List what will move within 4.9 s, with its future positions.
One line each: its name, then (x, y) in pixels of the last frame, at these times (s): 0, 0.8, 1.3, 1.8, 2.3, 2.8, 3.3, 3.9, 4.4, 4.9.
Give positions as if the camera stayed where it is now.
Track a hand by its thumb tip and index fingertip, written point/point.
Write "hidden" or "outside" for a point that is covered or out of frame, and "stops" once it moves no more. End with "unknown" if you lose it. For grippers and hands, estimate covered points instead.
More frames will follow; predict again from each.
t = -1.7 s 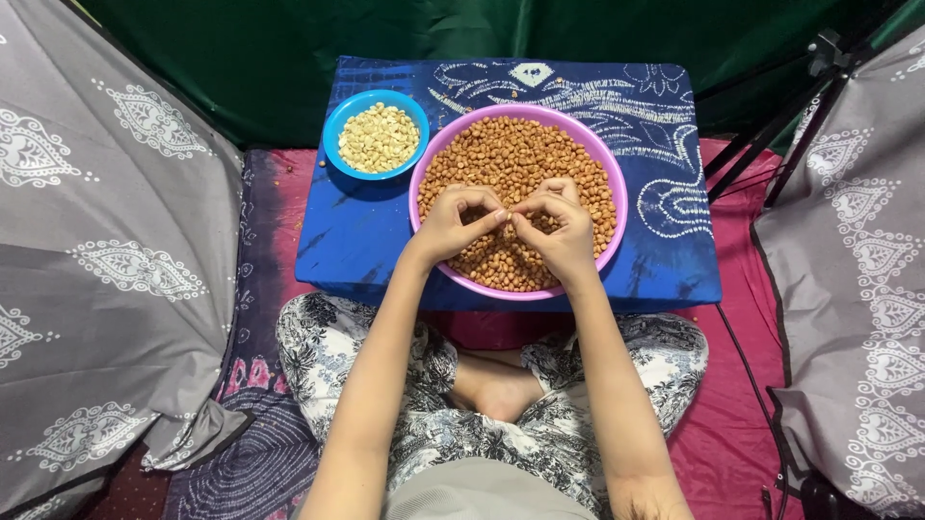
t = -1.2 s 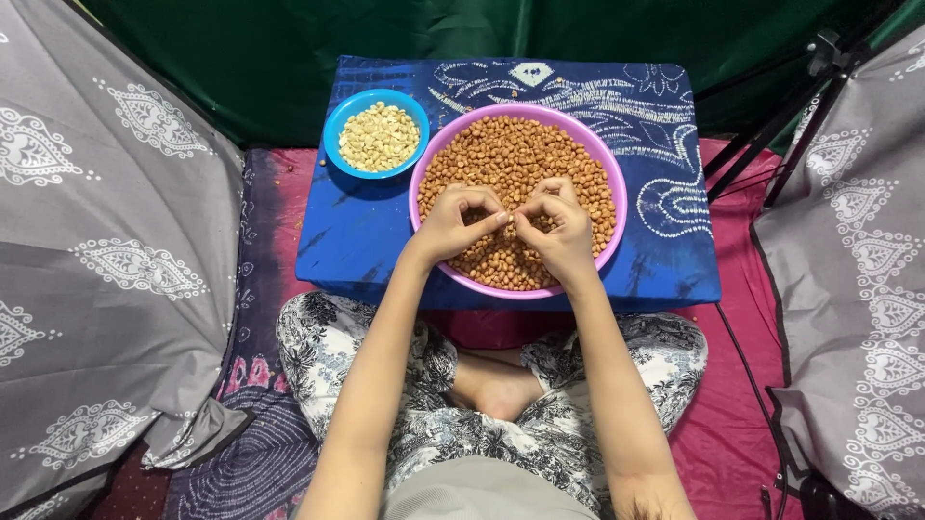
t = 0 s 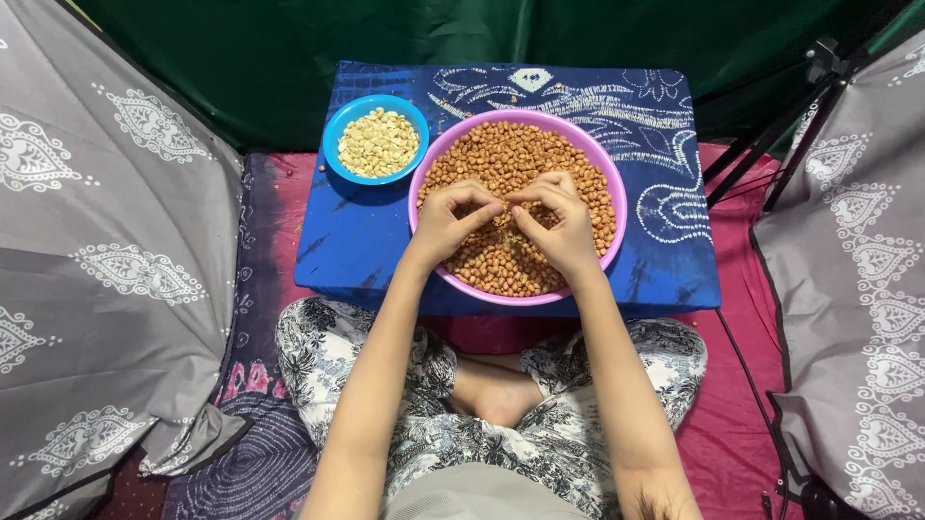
right hand: (514, 207)/(510, 200) (510, 217)/(511, 214) stops

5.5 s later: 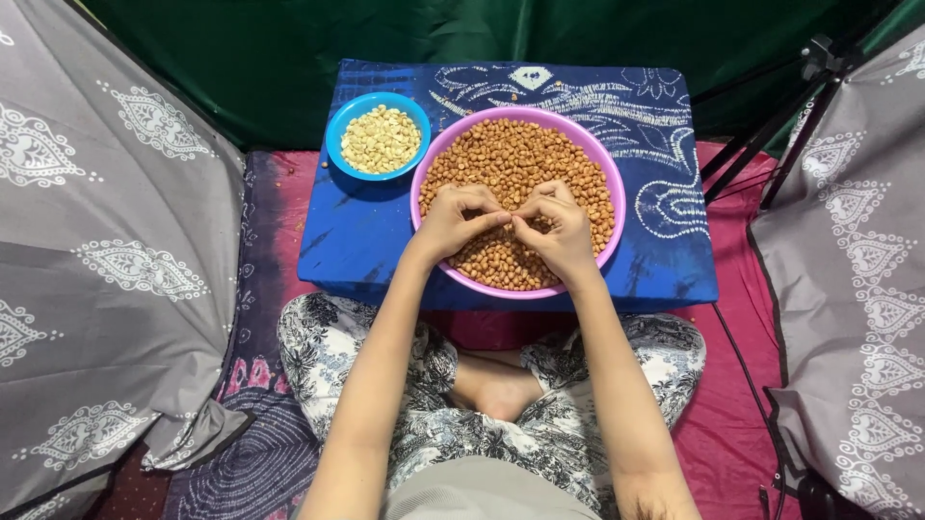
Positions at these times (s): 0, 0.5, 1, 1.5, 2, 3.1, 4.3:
right hand: (513, 219)/(514, 219) (517, 216)/(513, 214) (513, 212)/(515, 206) (514, 213)/(516, 211) (524, 203)/(519, 204) (514, 212)/(516, 211) (513, 211)/(512, 213)

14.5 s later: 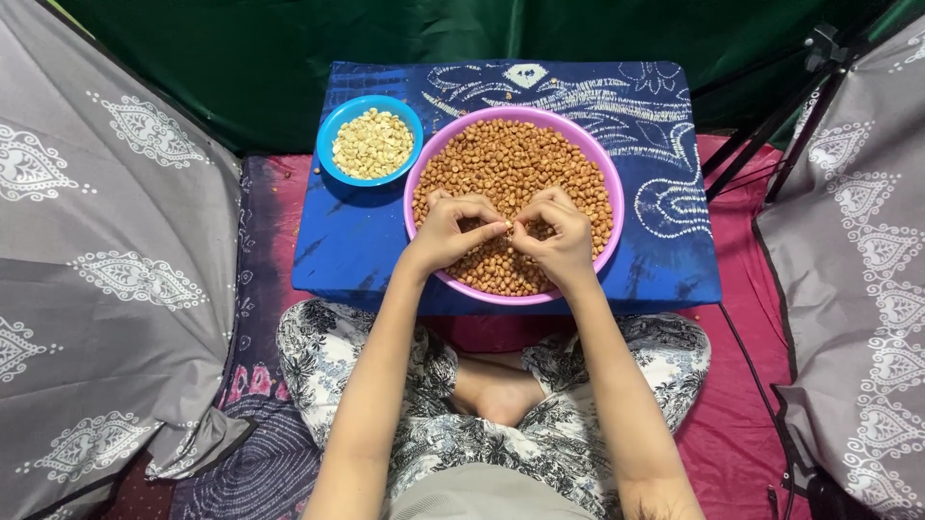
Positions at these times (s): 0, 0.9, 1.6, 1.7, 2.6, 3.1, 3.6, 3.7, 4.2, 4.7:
left hand: (508, 229)/(509, 227) (504, 224)/(508, 221) (501, 220)/(503, 218) (503, 221)/(504, 219) (502, 219)/(505, 213) (503, 221)/(505, 209) (502, 222)/(503, 210) (502, 223)/(503, 211) stops

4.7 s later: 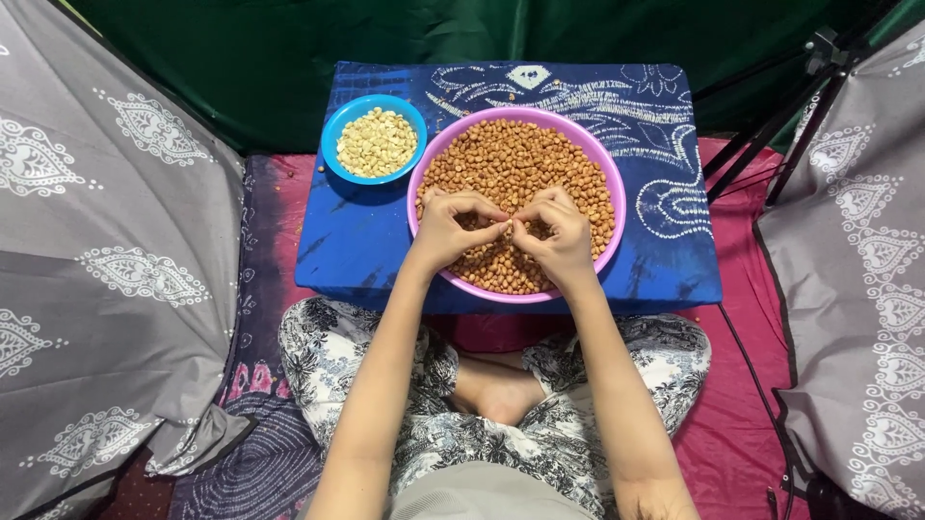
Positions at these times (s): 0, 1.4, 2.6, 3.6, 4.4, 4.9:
peanut: (512, 221) (504, 207) (379, 126) hidden hidden hidden
left hand: (507, 229)/(507, 217) (499, 211)/(498, 203) (386, 130)/(388, 151) (496, 194)/(498, 177) (502, 203)/(502, 198) (507, 201)/(511, 186)
right hand: (514, 219)/(514, 222) (507, 211)/(509, 207) (481, 126)/(494, 149) (525, 193)/(536, 203) (519, 209)/(522, 200) (518, 196)/(520, 190)

